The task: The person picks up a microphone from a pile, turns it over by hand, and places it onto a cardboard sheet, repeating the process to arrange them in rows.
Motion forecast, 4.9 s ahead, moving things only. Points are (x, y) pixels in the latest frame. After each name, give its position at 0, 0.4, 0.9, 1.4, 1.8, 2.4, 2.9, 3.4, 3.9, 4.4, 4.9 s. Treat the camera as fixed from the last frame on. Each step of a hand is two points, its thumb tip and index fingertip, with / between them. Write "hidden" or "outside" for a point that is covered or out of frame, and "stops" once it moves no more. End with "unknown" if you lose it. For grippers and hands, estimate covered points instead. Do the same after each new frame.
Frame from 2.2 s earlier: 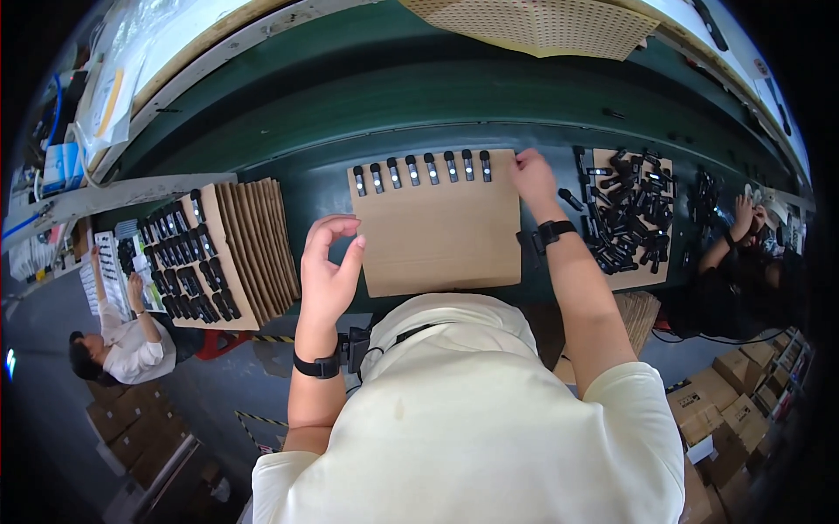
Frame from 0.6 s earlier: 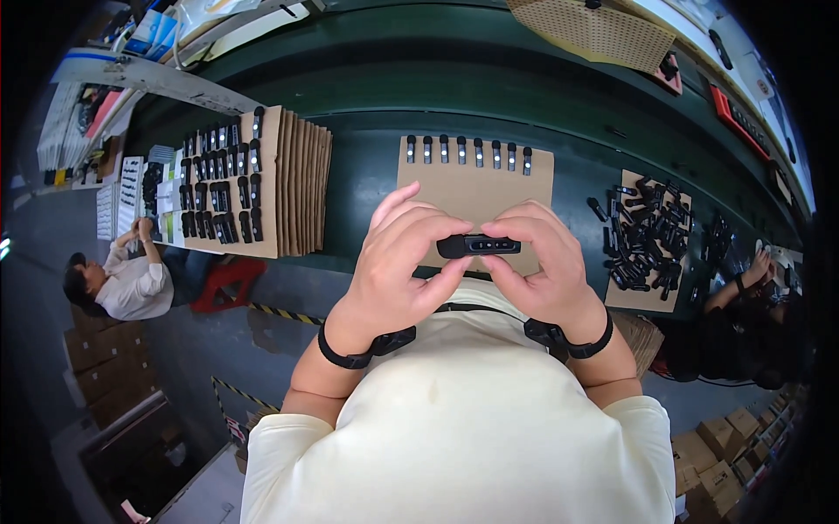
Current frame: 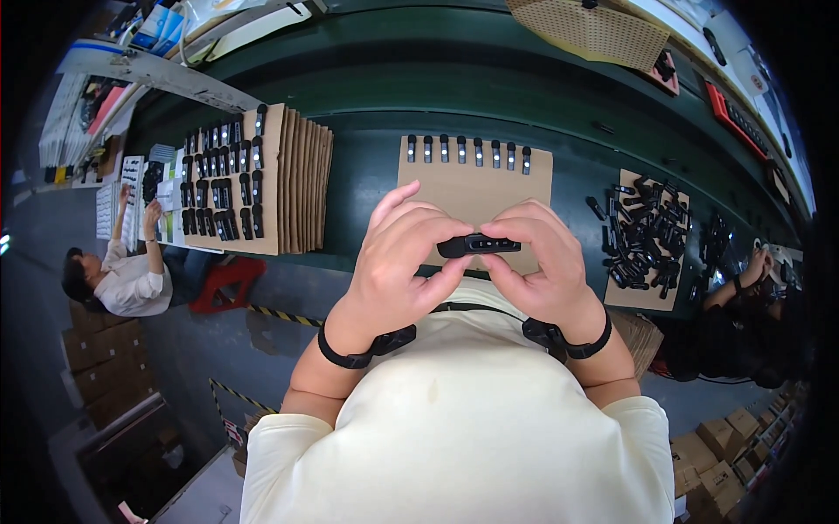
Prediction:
small black microphone: (478, 245) (480, 244) (478, 231) (524, 174) (543, 162) stops
small black microphone: (604, 128) (604, 128) (604, 128) (604, 128) (604, 128) (604, 128) (549, 96) (493, 68) (481, 151) (472, 201) (466, 218)
left hand: (462, 258)/(467, 230) (468, 258)/(459, 228) (455, 236)/(449, 217) (440, 213)/(436, 192) (419, 200)/(416, 185) (426, 193)/(422, 180) (415, 190)/(412, 177) (466, 180)/(467, 154) (462, 227)/(464, 198) (461, 242)/(465, 216) (462, 246)/(451, 220)
right hand: (488, 255)/(489, 229) (492, 255)/(492, 229) (498, 250)/(500, 217) (526, 193)/(531, 186) (539, 176)/(548, 178) (548, 155)/(556, 149) (552, 128)/(557, 117) (508, 180)/(503, 154) (485, 226)/(487, 192) (486, 236)/(487, 209) (489, 240)/(491, 215)

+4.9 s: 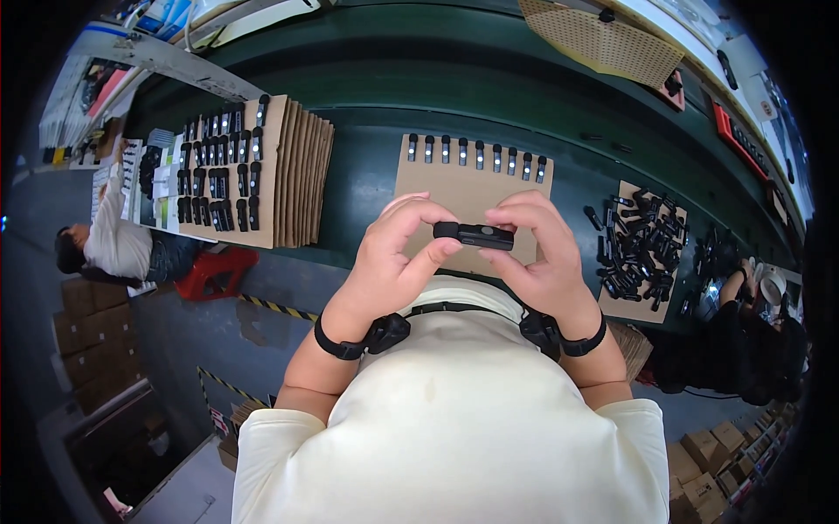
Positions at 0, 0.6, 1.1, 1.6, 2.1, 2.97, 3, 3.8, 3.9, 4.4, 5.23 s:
small black microphone: (473, 234) (451, 206) (406, 178) (408, 182) (410, 182) (409, 175) stops
small black microphone: (593, 138) (593, 138) (593, 138) (593, 138) (593, 138) (593, 138) (593, 138) (497, 88) (498, 89) (444, 82) (442, 234)
small black microphone: (624, 148) (624, 148) (624, 148) (624, 148) (624, 148) (552, 119) (547, 117) (513, 114) (511, 113) (513, 136) (532, 243)
left hand: (460, 252)/(450, 225) (440, 218)/(428, 186) (408, 177)/(404, 172) (408, 179)/(403, 176) (411, 178)/(401, 174) (373, 178)/(369, 175) (375, 178)/(372, 175) (388, 180)/(387, 176) (377, 187)/(377, 182) (434, 162)/(429, 138) (451, 255)/(446, 227)
right hand: (488, 248)/(492, 223) (482, 239)/(485, 212) (511, 210)/(511, 193) (511, 198)/(511, 186) (515, 198)/(516, 189) (557, 131)/(554, 119) (550, 127)/(548, 115) (511, 124)/(514, 111) (509, 122)/(512, 109) (485, 154)/(483, 134) (484, 258)/(480, 227)

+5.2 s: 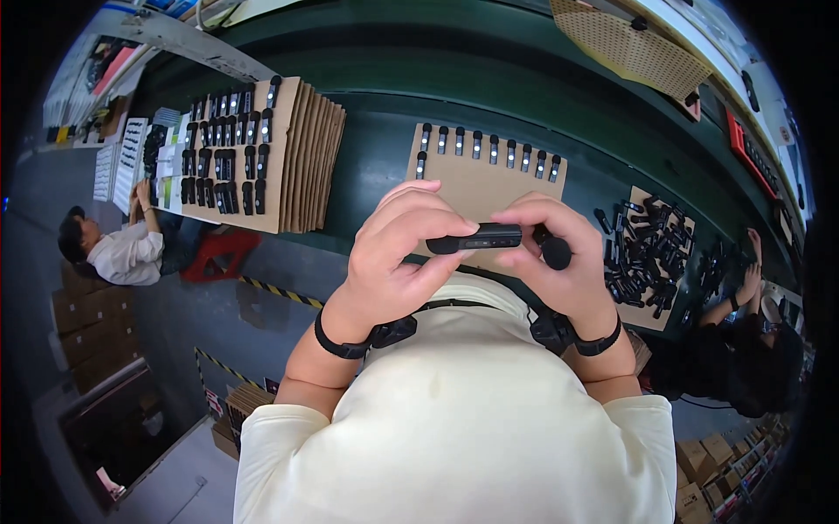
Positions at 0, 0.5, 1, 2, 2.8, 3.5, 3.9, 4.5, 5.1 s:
small black microphone: (475, 238) (463, 288) (425, 201) (447, 171) (436, 167) stops
small black microphone: (552, 248) (535, 306) (440, 213) (441, 169) (319, 188) (371, 262) (371, 249) (351, 253) (381, 206)
left hand: (466, 253)/(464, 224) (453, 280)/(443, 245) (404, 222)/(403, 199) (350, 208)/(354, 196) (383, 234)/(383, 202) (406, 268)/(411, 244) (405, 268)/(402, 233) (404, 268)/(400, 234) (406, 226)/(404, 198)
right hand: (499, 257)/(498, 226) (488, 274)/(487, 245) (446, 223)/(450, 207) (448, 181)/(464, 177) (406, 238)/(407, 207) (433, 274)/(434, 244) (432, 271)/(440, 240) (431, 276)/(444, 242) (439, 231)/(438, 208)

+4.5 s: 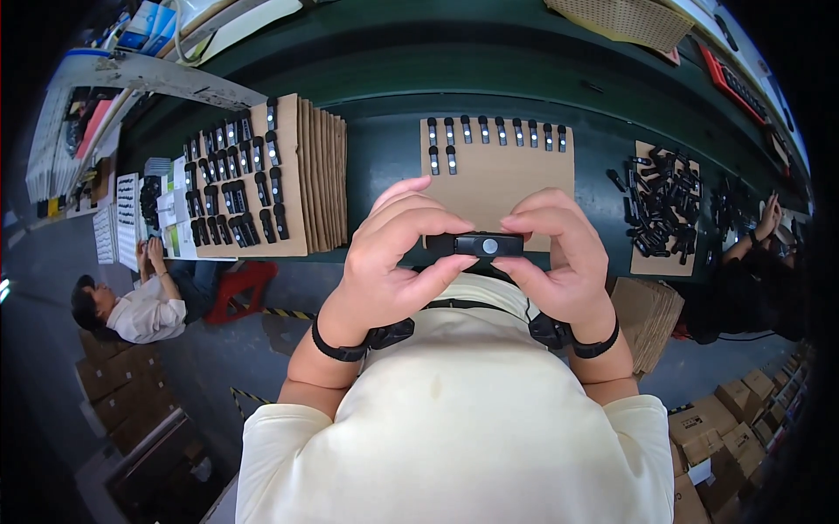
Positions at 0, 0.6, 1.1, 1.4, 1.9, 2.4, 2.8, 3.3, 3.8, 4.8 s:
small black microphone: (475, 245) (457, 204) (469, 161) stops
small black microphone: (593, 88) (593, 88) (593, 88) (593, 88) (593, 88) (593, 88) (527, 66) (220, 517) outside (232, 516)
left hand: (468, 260)/(459, 227) (453, 219)/(447, 191) (392, 224)/(385, 205) (386, 224)/(381, 207) (413, 212)/(411, 195) (447, 197)/(440, 180) (449, 201)/(434, 191) (475, 187)/(460, 167) (455, 246)/(445, 230) (355, 403)/(333, 400)
right hand: (495, 263)/(506, 226) (482, 219)/(478, 196) (471, 176)/(481, 174) (470, 171)/(483, 169) (492, 166)/(502, 161) (542, 92)/(544, 77) (531, 80)/(535, 74) (493, 151)/(486, 146) (476, 215)/(468, 202) (374, 394)/(358, 384)

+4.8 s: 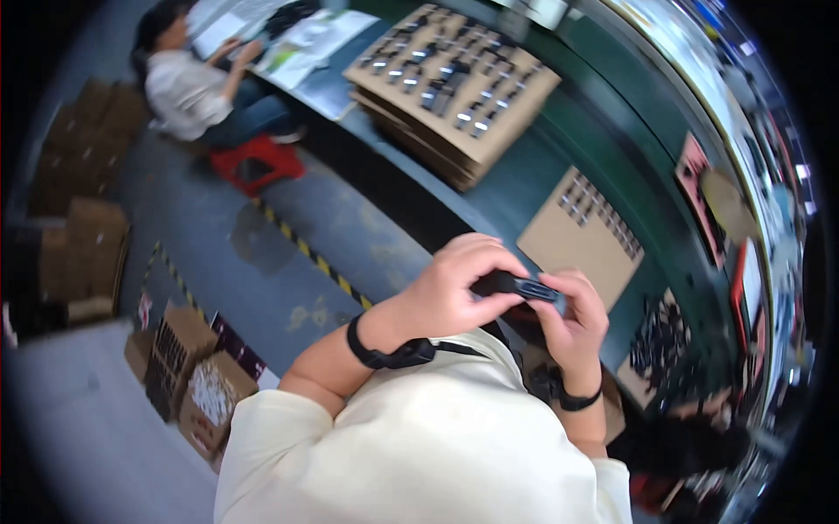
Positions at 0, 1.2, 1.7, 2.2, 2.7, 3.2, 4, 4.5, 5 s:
small black microphone: (515, 286) (726, 252) (634, 236) (606, 223) stops
small black microphone: hidden hidden hidden (704, 231) (704, 231) (704, 231) (674, 238) (718, 220) (754, 221)
left hand: (512, 297)/(518, 274) (641, 264)/(650, 246) (607, 223)/(616, 213) (582, 193)/(589, 184) (585, 196)/(592, 188) (624, 222)/(628, 213) (627, 224)/(625, 214) (640, 234)/(643, 223) (667, 250)/(681, 234)
right hand: (529, 301)/(542, 277) (648, 274)/(663, 261) (589, 251)/(591, 250) (578, 235)/(581, 243) (580, 238)/(586, 244) (653, 274)/(663, 271) (649, 252)/(656, 244) (656, 252)/(659, 244) (672, 257)/(686, 243)

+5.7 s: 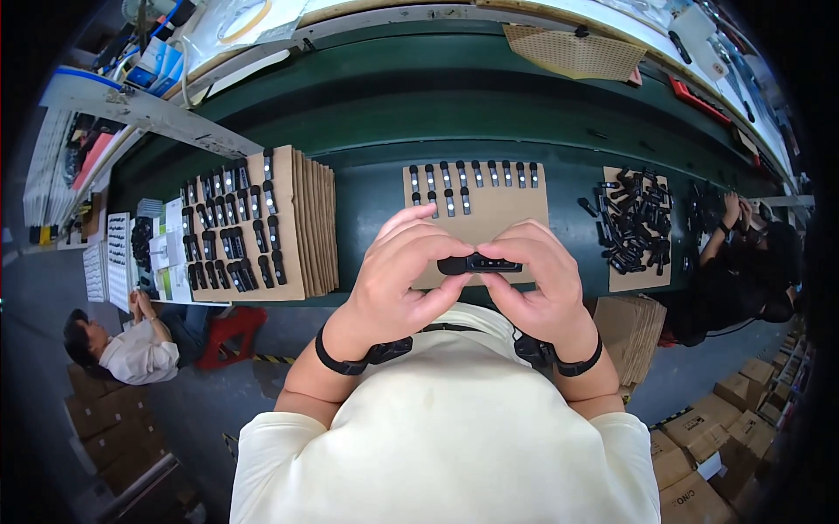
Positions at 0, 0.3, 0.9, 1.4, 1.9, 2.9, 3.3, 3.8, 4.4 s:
small black microphone: (480, 263) (482, 260) (490, 274) (502, 275) (487, 258) (485, 191) (485, 188) (487, 182) hidden
small black microphone: (596, 134) (596, 134) (596, 134) (596, 134) (596, 134) (596, 134) (596, 134) (596, 134) (475, 101)
left hand: (463, 274)/(468, 251) (462, 275)/(460, 246) (469, 284)/(468, 253) (474, 279)/(483, 253) (464, 276)/(467, 247) (393, 249)/(391, 235) (401, 241)/(400, 228) (429, 219)/(423, 208) (435, 195)/(428, 189)
right hand: (488, 273)/(485, 248) (488, 277)/(491, 246) (487, 281)/(497, 254) (481, 291)/(490, 265) (490, 272)/(492, 249) (481, 213)/(490, 212) (481, 210)/(491, 209) (518, 154)/(524, 145) (516, 128)/(520, 122)

